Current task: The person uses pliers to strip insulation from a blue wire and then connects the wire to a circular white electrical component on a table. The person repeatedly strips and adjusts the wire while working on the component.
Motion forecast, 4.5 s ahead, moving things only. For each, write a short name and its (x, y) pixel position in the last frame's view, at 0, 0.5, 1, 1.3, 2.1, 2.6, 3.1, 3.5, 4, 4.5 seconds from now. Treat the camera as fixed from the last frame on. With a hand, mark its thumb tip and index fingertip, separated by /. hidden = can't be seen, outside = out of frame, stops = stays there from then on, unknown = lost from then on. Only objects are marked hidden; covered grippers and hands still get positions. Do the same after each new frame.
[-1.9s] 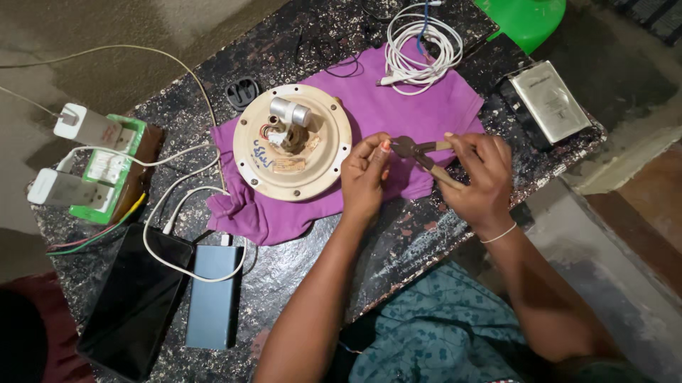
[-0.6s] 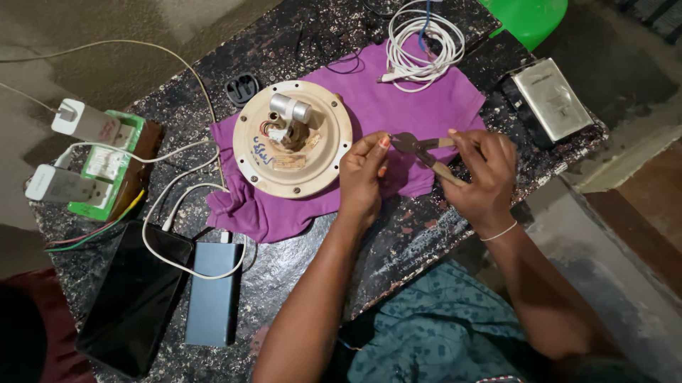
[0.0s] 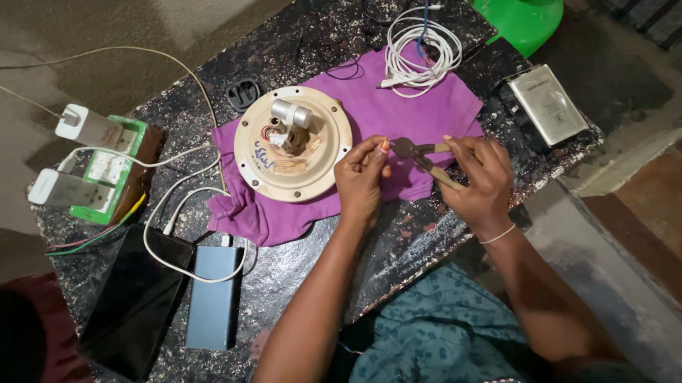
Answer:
metal cutting pliers: (424, 156) (426, 155) (426, 155) (426, 155) (427, 155) (432, 148) (444, 139) stops
blue wire: (388, 141) (389, 138) (389, 138) (390, 139) (391, 139) (389, 138) (362, 216) (282, 223) (302, 251) (306, 240)
left hand: (385, 147)/(387, 139) (384, 146)/(385, 138) (386, 146)/(387, 137) (387, 147)/(388, 138) (388, 146)/(389, 139) (384, 150)/(387, 140) (315, 107)/(322, 93) (102, 258)/(118, 232) (323, 266)/(282, 256) (394, 197)/(397, 180)
right hand: (437, 167)/(447, 137) (439, 166)/(448, 136) (440, 166)/(449, 135) (436, 165)/(448, 134) (441, 161)/(449, 139) (439, 162)/(458, 125) (444, 158)/(468, 119) (444, 161)/(471, 122) (440, 164)/(461, 127) (444, 160)/(464, 120)

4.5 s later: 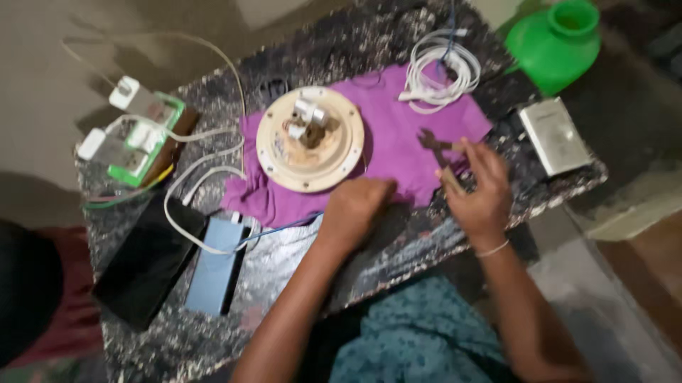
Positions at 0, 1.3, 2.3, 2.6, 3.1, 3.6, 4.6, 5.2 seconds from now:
metal cutting pliers: (442, 153) (424, 160) (434, 156) (427, 160) stops
blue wire: (298, 222) (297, 206) (286, 200) (289, 207) stops
left hand: (387, 198)/(392, 183) (398, 152)/(401, 142) (382, 150)/(383, 140) (387, 152)/(386, 141) stops
right hand: (440, 172)/(463, 138) (435, 178)/(447, 143) (432, 173)/(449, 140) (435, 175)/(445, 143) (431, 175)/(442, 145) stops

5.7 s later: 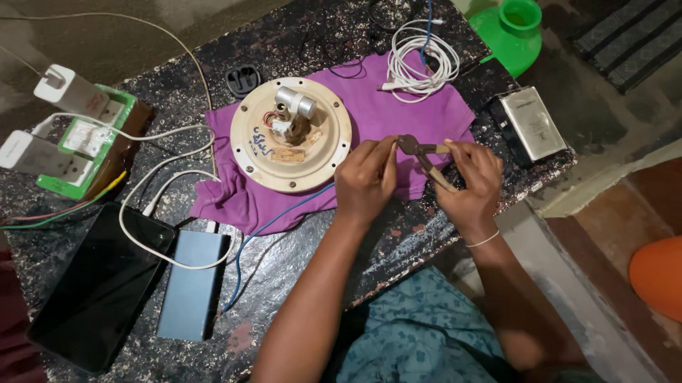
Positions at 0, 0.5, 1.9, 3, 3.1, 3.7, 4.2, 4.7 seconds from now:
left hand: (393, 146)/(395, 135) (393, 148)/(394, 136) (384, 146)/(383, 132) (384, 143)/(384, 126) (385, 143)/(384, 127) (380, 151)/(386, 126) (380, 151)/(388, 128) (384, 146)/(389, 129)
right hand: (434, 167)/(447, 140) (435, 168)/(448, 142) (416, 173)/(436, 146) stops

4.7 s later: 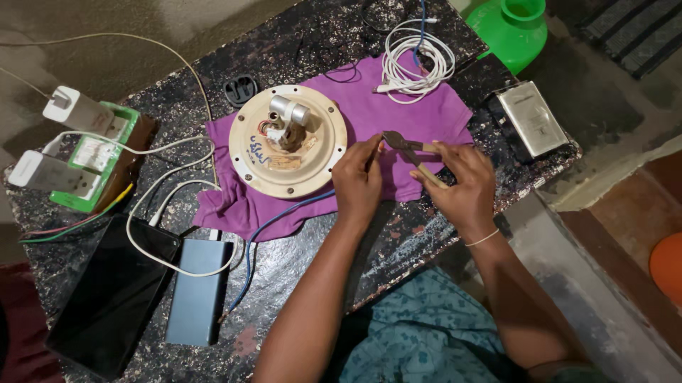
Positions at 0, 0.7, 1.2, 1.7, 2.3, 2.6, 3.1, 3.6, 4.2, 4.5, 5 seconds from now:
left hand: (376, 151)/(379, 133) (374, 152)/(378, 131) (378, 151)/(381, 132) (377, 151)/(382, 134) (380, 147)/(372, 126) (386, 149)/(377, 126) (375, 148)/(387, 131) (384, 146)/(387, 132) (370, 141)/(382, 129) (383, 143)/(381, 124) (373, 143)/(367, 124)
right hand: (411, 173)/(434, 141) (413, 172)/(438, 138) (413, 173)/(438, 136) (412, 173)/(438, 138) (416, 170)/(443, 135) stops

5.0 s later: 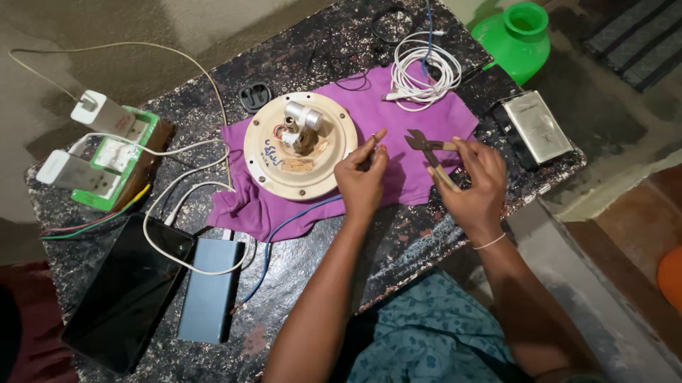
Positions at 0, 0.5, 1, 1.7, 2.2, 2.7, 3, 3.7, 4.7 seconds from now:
metal cutting pliers: (432, 152) (429, 154) (427, 159) (427, 157) (432, 158) (432, 159) (432, 159) (428, 161) (420, 161)
left hand: (385, 147)/(379, 129) (388, 146)/(385, 132) (391, 145)/(393, 128) (394, 147)/(397, 136) (400, 149)/(403, 137) (399, 150)/(403, 138) (399, 150)/(402, 138) (395, 152)/(399, 139) (389, 149)/(391, 140)
right hand: (432, 170)/(454, 138) (429, 173)/(452, 140) (425, 179)/(445, 146) (427, 178)/(448, 143) (430, 176)/(452, 142) (431, 175)/(455, 143) (432, 176)/(453, 144) (429, 175)/(452, 145) (424, 180)/(443, 153)

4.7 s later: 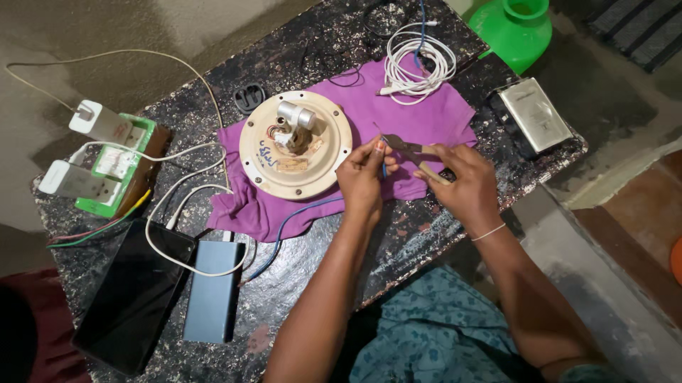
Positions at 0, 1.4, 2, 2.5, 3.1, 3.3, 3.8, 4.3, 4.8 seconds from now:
metal cutting pliers: (413, 155) (416, 152) (416, 152) (416, 152) (416, 152) (416, 152) (418, 150) (452, 130) (411, 144)
blue wire: (297, 212) (287, 226) (280, 221) (297, 206) (295, 206) (292, 207) (300, 207) (291, 211) (291, 215)
left hand: (380, 145)/(382, 136) (401, 160)/(405, 150) (393, 152)/(397, 140) (394, 149)/(395, 143) (384, 144)/(386, 141) (385, 146)/(386, 136) (390, 145)/(385, 136) (376, 141)/(376, 127) (371, 137)/(375, 122)
right hand: (416, 175)/(434, 147) (313, 207)/(310, 194) (311, 196)/(312, 194) (403, 118)/(404, 109) (432, 169)/(442, 134) (441, 198)/(444, 144) (442, 191)/(449, 155) (456, 176)/(470, 122) (412, 171)/(433, 127)

